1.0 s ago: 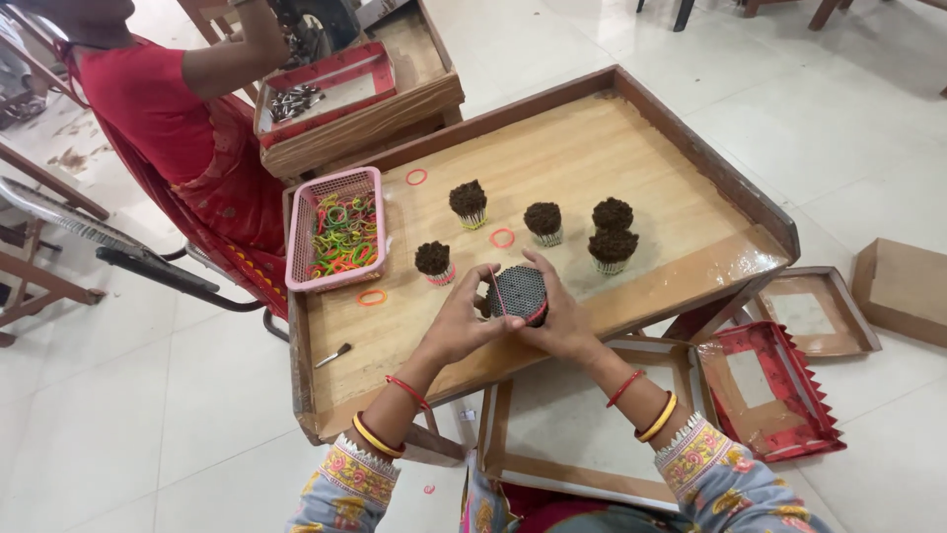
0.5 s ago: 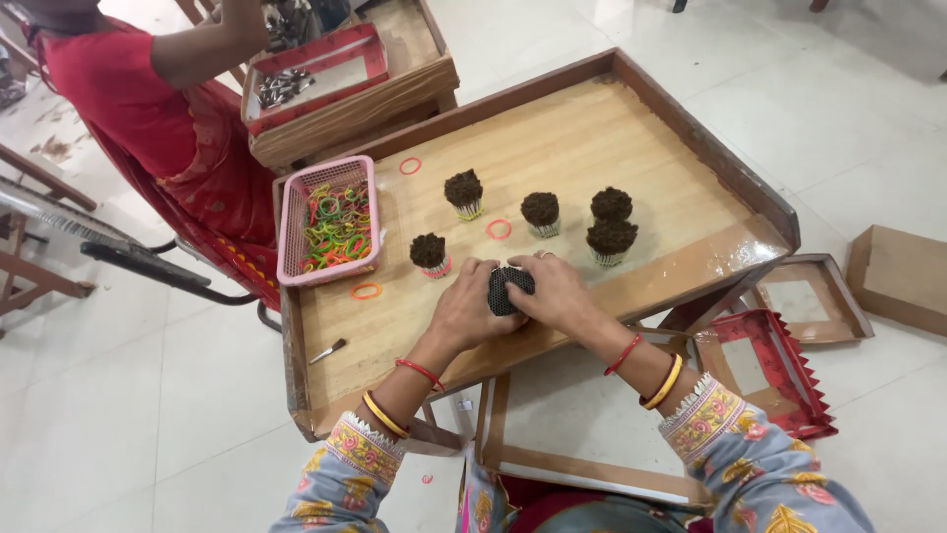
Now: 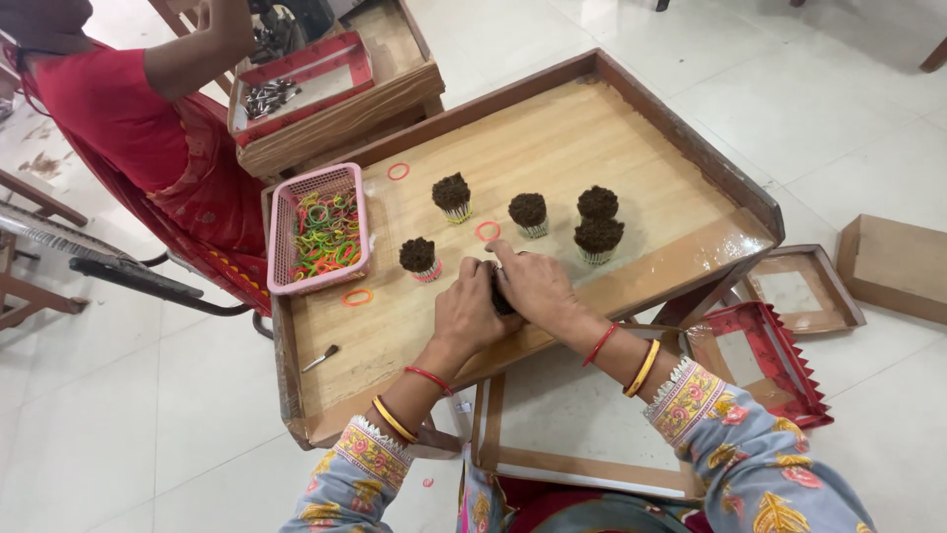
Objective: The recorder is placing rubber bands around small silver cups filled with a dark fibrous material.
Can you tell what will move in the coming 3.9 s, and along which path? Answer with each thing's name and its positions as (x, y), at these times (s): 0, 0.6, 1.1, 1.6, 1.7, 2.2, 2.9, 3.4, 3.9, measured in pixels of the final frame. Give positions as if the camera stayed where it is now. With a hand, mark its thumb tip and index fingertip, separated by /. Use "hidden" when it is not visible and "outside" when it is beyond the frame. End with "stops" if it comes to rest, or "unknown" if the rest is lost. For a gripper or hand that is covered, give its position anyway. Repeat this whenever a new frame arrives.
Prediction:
large bundle of silver tubes with dark bristles and pink band: (502, 290) (506, 290) (480, 270) (490, 285) (486, 280) (494, 267) (550, 266) (543, 316) (542, 342)
orange-pink rubber band: (487, 231) (487, 231) (487, 231) (487, 231) (487, 231) (487, 231) (494, 229) (496, 275) (498, 334)
left hand: (523, 317)/(495, 272) (516, 319)/(488, 259) (495, 263)/(483, 239) (508, 292)/(495, 266) (507, 289)/(491, 267) (497, 251)/(497, 241) (499, 243)/(489, 228) (516, 289)/(525, 293) (466, 307)/(477, 306)
right hand: (500, 271)/(495, 243) (513, 320)/(504, 252) (518, 287)/(535, 227) (548, 263)/(563, 229) (550, 265)/(564, 231) (513, 304)/(543, 233) (530, 296)/(547, 233) (545, 342)/(524, 282) (562, 359)/(522, 309)

